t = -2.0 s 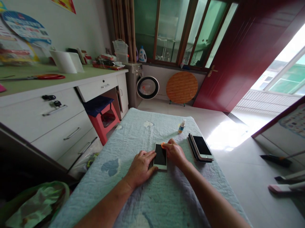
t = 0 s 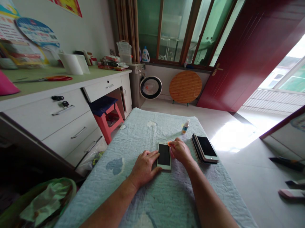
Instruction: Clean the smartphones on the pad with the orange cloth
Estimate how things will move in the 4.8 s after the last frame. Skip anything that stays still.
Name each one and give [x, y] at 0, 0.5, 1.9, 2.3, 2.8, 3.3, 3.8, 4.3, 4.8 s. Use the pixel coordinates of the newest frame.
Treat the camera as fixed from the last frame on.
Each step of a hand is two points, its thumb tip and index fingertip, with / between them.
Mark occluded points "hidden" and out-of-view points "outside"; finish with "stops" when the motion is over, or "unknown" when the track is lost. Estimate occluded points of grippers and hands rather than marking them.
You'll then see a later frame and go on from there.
orange cloth: [170, 145] [166, 156] [166, 142] [161, 144] [167, 143] [162, 143] [159, 151] [159, 155] [160, 149]
left hand: [164, 168]/[162, 153] [165, 169]/[162, 154] [163, 168]/[162, 154] [164, 168]/[163, 154] [165, 168]/[163, 154] [164, 168]/[163, 155] [163, 168]/[158, 148] [163, 166]/[158, 151] [163, 167]/[163, 156]
right hand: [171, 146]/[169, 148] [168, 158]/[164, 160] [167, 144]/[164, 145] [160, 144]/[159, 147] [168, 143]/[166, 145] [162, 143]/[161, 147] [161, 153]/[158, 157] [162, 157]/[159, 161] [161, 150]/[158, 154]

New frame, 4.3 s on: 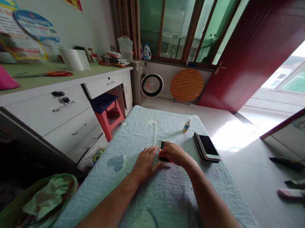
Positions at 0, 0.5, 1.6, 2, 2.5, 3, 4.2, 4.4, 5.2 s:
orange cloth: [161, 153] [161, 147] [173, 143] [168, 143] [170, 152] [170, 153] [173, 161] [173, 161] [172, 159]
left hand: [164, 164]/[160, 148] [165, 165]/[164, 154] [166, 166]/[166, 156] [167, 166]/[166, 156] [166, 167]/[166, 156] [166, 167]/[165, 156] [164, 166]/[165, 156] stops
right hand: [163, 155]/[160, 159] [162, 148]/[159, 152] [174, 143]/[171, 144] [169, 145]/[165, 147] [170, 153]/[167, 155] [170, 156]/[167, 158] [175, 163]/[172, 163] [174, 161]/[172, 161] [172, 161]/[172, 160]

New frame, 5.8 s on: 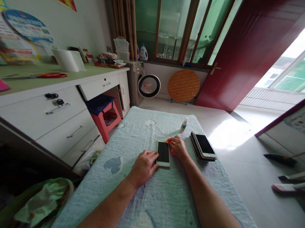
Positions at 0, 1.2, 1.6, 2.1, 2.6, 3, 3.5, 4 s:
orange cloth: [169, 142] [166, 142] [157, 141] [167, 143] [160, 141] [164, 141] [164, 142] [169, 144]
right hand: [170, 142]/[167, 143] [166, 141]/[164, 143] [157, 143]/[155, 144] [166, 143]/[165, 146] [160, 142]/[158, 145] [165, 142]/[162, 145] [165, 142]/[162, 144] [170, 144]/[167, 146]

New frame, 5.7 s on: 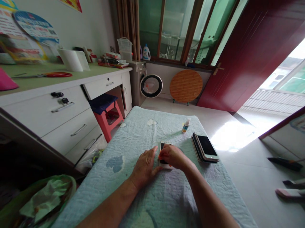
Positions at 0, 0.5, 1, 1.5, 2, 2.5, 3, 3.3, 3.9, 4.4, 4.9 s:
orange cloth: [161, 156] [165, 164] [165, 166] [166, 167] [168, 166] [170, 152] [170, 163] [171, 148] [165, 157] [169, 145] [162, 160]
left hand: [162, 167]/[159, 148] [164, 168]/[164, 157] [164, 167]/[164, 154] [164, 169]/[163, 156] [164, 169]/[163, 156] [165, 169]/[164, 156] [164, 169]/[163, 156] [165, 169]/[164, 156] [165, 169]/[164, 156] [164, 168]/[164, 156] [165, 168]/[162, 152]
right hand: [162, 157]/[160, 160] [168, 167]/[165, 171] [160, 163]/[157, 164] [169, 168]/[167, 171] [170, 166]/[169, 168] [171, 151]/[169, 154] [171, 164]/[169, 165] [172, 147]/[171, 149] [166, 160]/[163, 163] [170, 146]/[167, 147] [164, 163]/[161, 168]

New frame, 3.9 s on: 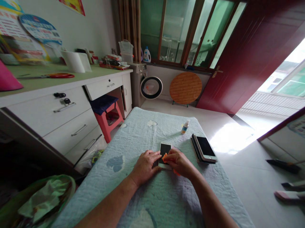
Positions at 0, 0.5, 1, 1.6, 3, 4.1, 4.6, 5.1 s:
orange cloth: [165, 158] [168, 146] [162, 160] [171, 152] [170, 144] [171, 144] [170, 152] [170, 168]
right hand: [166, 160]/[163, 163] [170, 147]/[166, 148] [163, 164]/[161, 168] [172, 152]/[169, 154] [172, 143]/[170, 145] [171, 142]/[170, 145] [173, 153]/[170, 155] [173, 168]/[170, 172]

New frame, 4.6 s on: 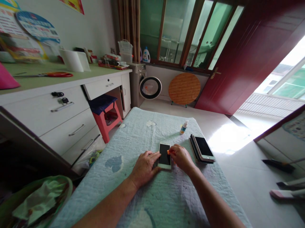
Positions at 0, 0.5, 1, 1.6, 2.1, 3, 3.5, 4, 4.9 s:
orange cloth: [169, 152] [169, 168] [158, 161] [166, 145] [162, 163] [160, 151] [167, 162] [174, 152] [171, 153]
left hand: [164, 168]/[163, 155] [161, 168]/[162, 157] [161, 165]/[160, 149] [165, 169]/[160, 150] [164, 167]/[160, 151] [162, 166]/[158, 149] [162, 167]/[163, 157] stops
right hand: [171, 153]/[169, 155] [172, 168]/[169, 172] [158, 164]/[158, 167] [168, 144]/[166, 146] [163, 165]/[162, 169] [161, 153]/[160, 156] [169, 164]/[166, 168] [176, 152]/[174, 156] [171, 151]/[170, 154]

